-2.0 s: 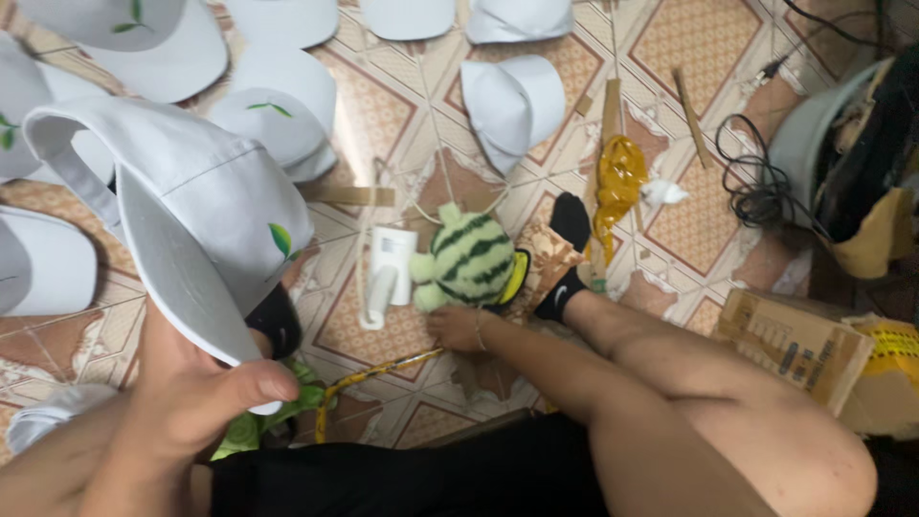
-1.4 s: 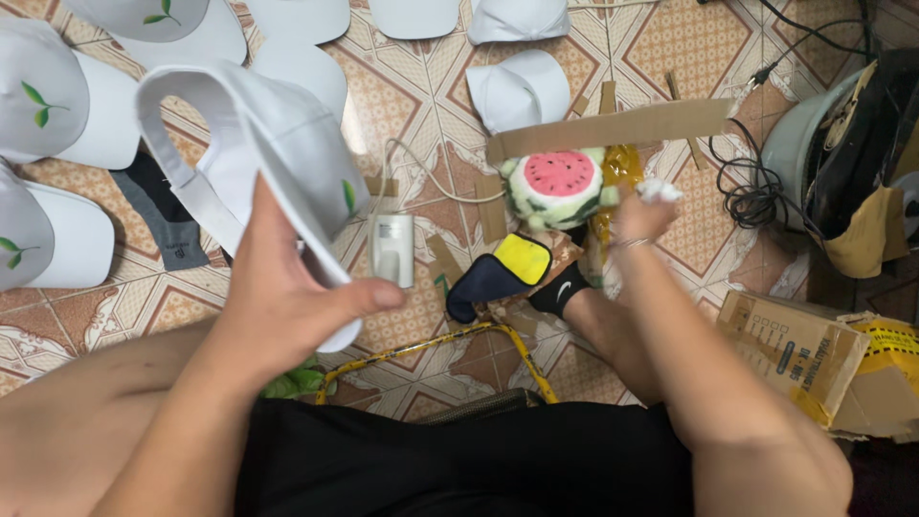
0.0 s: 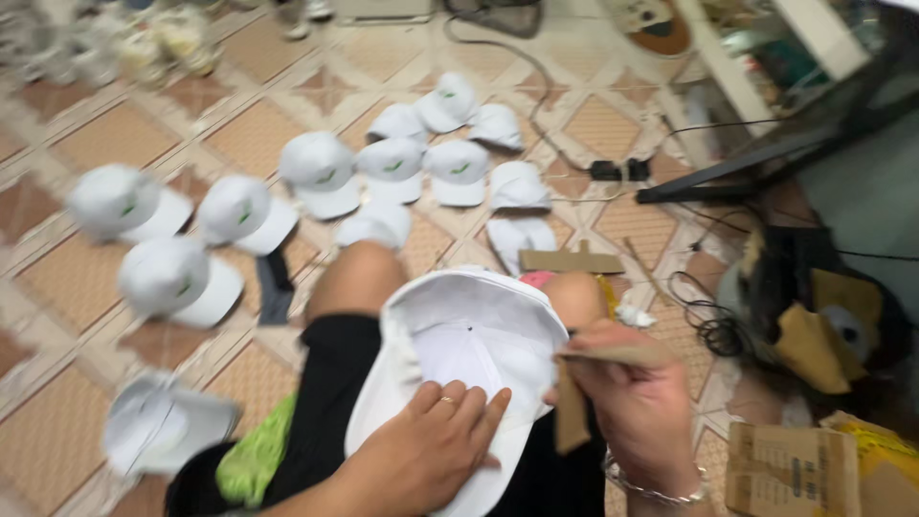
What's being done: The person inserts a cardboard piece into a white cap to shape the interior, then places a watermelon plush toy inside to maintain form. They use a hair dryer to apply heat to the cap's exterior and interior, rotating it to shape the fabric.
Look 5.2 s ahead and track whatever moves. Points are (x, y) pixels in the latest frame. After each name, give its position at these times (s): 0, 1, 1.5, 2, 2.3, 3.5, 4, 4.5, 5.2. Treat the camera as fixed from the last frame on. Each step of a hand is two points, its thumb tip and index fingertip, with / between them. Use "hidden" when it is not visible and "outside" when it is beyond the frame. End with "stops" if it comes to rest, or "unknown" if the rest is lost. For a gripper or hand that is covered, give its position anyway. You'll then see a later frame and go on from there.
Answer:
white cap with green sprout logo: (457, 376) (466, 419) (480, 419) (475, 431) (432, 438) stops
short cardboard strip: (589, 376) (444, 427) (437, 423) (507, 403) (481, 394) (485, 401) (485, 402) (487, 391) (481, 381)
left hand: (486, 461)/(497, 389) (463, 492)/(493, 471) (403, 447)/(386, 390) (428, 405)/(367, 338) (474, 394)/(481, 348) (483, 388)/(502, 386) (483, 389)/(503, 390) (484, 381)/(497, 381) (476, 375)/(488, 346)
right hand: (578, 361)/(576, 338) (449, 433)/(439, 406) (445, 426)/(431, 393) (511, 399)/(516, 373) (494, 393)/(511, 339) (511, 343)/(545, 284) (508, 342)/(557, 284) stops

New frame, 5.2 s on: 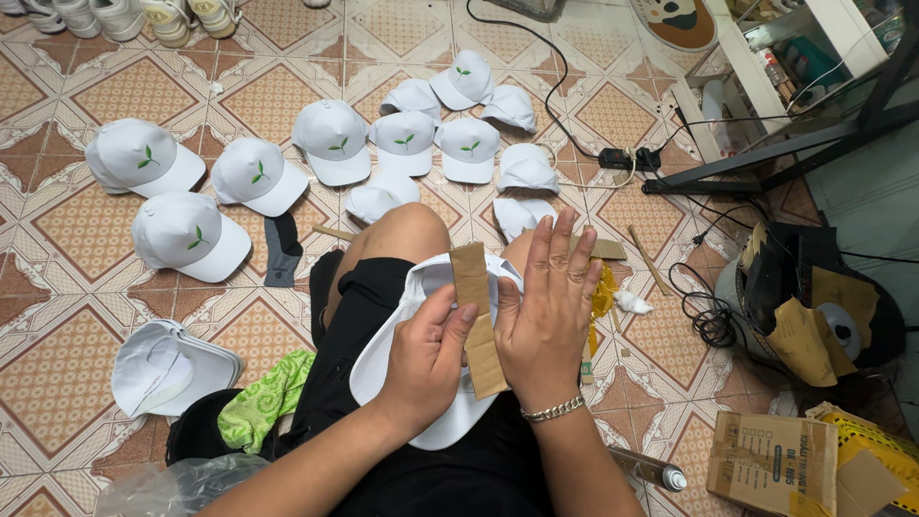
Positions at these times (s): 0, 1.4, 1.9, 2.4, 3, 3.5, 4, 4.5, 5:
white cap with green sprout logo: (431, 337) (431, 337) (464, 340) (470, 330) (462, 342) (460, 350) (437, 307) (434, 324) (433, 345)
short cardboard strip: (477, 319) (492, 362) (454, 315) (438, 333) (428, 353) (412, 351) (426, 338) (409, 344) hidden
left hand: (472, 311)/(482, 288) (481, 363)/(469, 343) (434, 378)/(415, 357) (424, 361)/(400, 303) (411, 336)/(396, 286) (397, 343)/(386, 294) (381, 342)/(315, 296) (459, 431)/(434, 346) (381, 400)/(403, 322)
right hand: (502, 275)/(548, 221) (521, 344)/(511, 333) (469, 326)/(468, 310) (434, 341)/(430, 335) (421, 353)/(421, 354) (415, 368)/(421, 366) (478, 384)/(489, 368) (444, 391)/(442, 387) (544, 364)/(542, 320)

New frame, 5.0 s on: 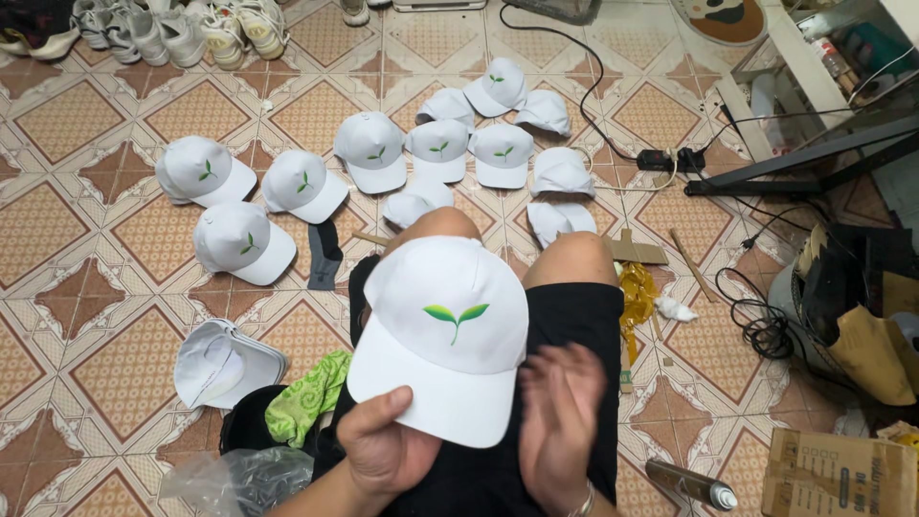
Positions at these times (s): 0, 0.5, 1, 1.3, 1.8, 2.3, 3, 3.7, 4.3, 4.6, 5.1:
white cap with green sprout logo: (441, 337) (480, 345) (482, 370) (476, 367) (479, 370) (496, 385) (446, 309) (512, 332) (500, 347) (518, 344) (508, 342)
left hand: (400, 395)/(425, 322) (439, 443)/(477, 347) (392, 340)/(464, 333) (393, 330)/(471, 323) (402, 328)/(482, 329) (385, 372)/(465, 366) (508, 409)/(510, 384) (435, 335)/(426, 274) (423, 335)/(437, 295) (468, 368)/(476, 361) (464, 384)/(468, 363)
right hand: (561, 366)/(562, 323) (575, 337)/(497, 319) (581, 353)/(507, 328) (569, 346)/(496, 330) (573, 345)/(499, 329) (589, 375)/(538, 350) (479, 409)/(503, 350) (531, 377)/(528, 359) (561, 338)/(575, 315) (576, 343)/(598, 330) (507, 353)/(495, 338)

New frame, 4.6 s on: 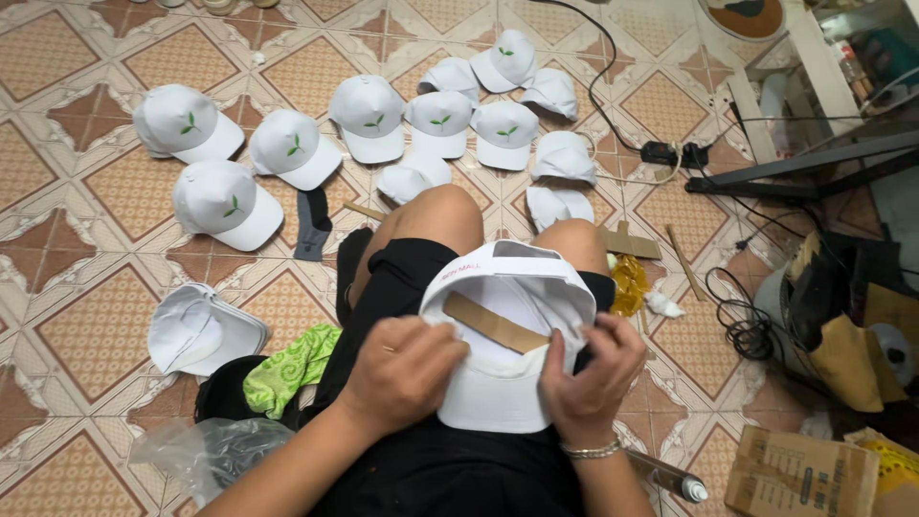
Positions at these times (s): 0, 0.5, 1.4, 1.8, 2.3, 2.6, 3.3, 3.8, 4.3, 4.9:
white cap with green sprout logo: (503, 333) (490, 329) (502, 343) (502, 347) (491, 333) (497, 331) (498, 352) (482, 359) (481, 349) (495, 353)
short cardboard strip: (494, 325) (477, 344) (488, 363) (478, 362) hidden hidden hidden (489, 365) (480, 353) hidden
left hand: (450, 354)/(459, 348) (443, 369)/(449, 348) (444, 371)/(455, 362) (453, 362)/(456, 356) (409, 312)/(373, 269) (438, 340)/(416, 281) (454, 364)/(439, 366) (434, 339)/(430, 305) (397, 320)/(412, 289) (458, 401)/(480, 351)
right hand: (559, 335)/(583, 324) (488, 340)/(477, 324) (497, 366)/(483, 357) (478, 382)/(480, 361) (456, 389)/(456, 359) (456, 374)/(455, 362) (550, 349)/(592, 342) (547, 363)/(543, 358) (535, 363)/(543, 359) (542, 358)/(577, 323)

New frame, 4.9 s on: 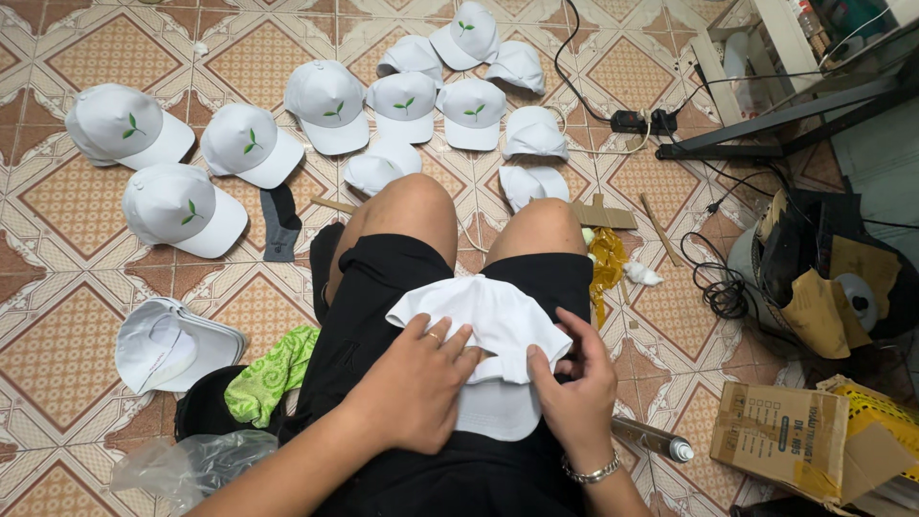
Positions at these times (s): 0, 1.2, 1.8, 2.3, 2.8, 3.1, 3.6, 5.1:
white cap with green sprout logo: (481, 349) (478, 340) (485, 344) (476, 334) (462, 335) (456, 338) (460, 338) (446, 403)
left hand: (446, 401)/(465, 348) (505, 304)/(515, 270) (500, 324)/(511, 254) (432, 294)/(422, 273) (475, 343)/(494, 318) (478, 347)/(494, 312) (465, 370)/(506, 330) (375, 316)/(390, 326)
right hand: (529, 350)/(562, 311) (549, 333)/(557, 303) (523, 328)/(569, 285) (504, 338)/(556, 297) (500, 339)/(557, 296) (499, 349)/(533, 310) (513, 332)/(557, 291) (541, 340)/(481, 330)

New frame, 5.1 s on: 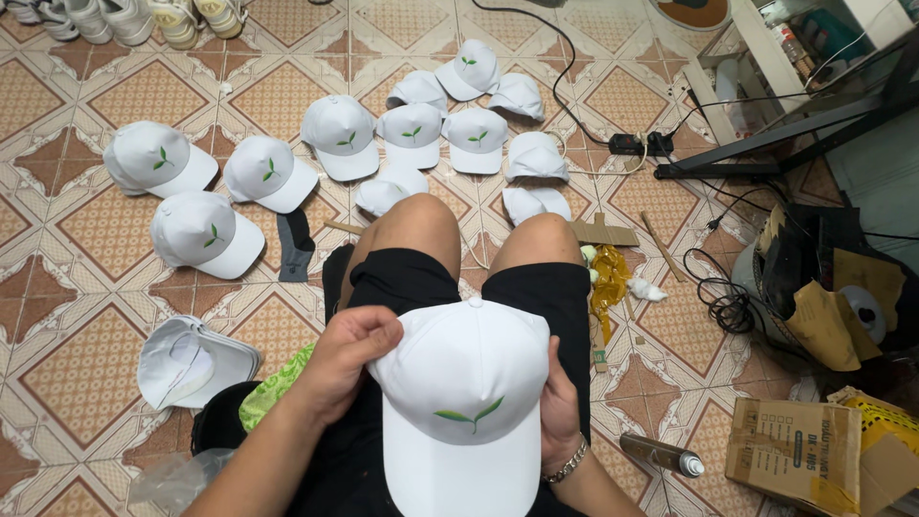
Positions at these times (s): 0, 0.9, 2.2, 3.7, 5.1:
white cap with green sprout logo: (462, 402) (465, 419) (451, 409) (473, 294) (485, 131)
left hand: (394, 319)/(408, 329) (502, 422)/(488, 339) (376, 324)/(391, 339) (412, 293)/(449, 280) (397, 95)/(419, 104)
right hand: (552, 342)/(494, 333) (553, 361)/(490, 351) (537, 337)/(509, 327) (542, 284)/(488, 270) (527, 146)/(511, 136)

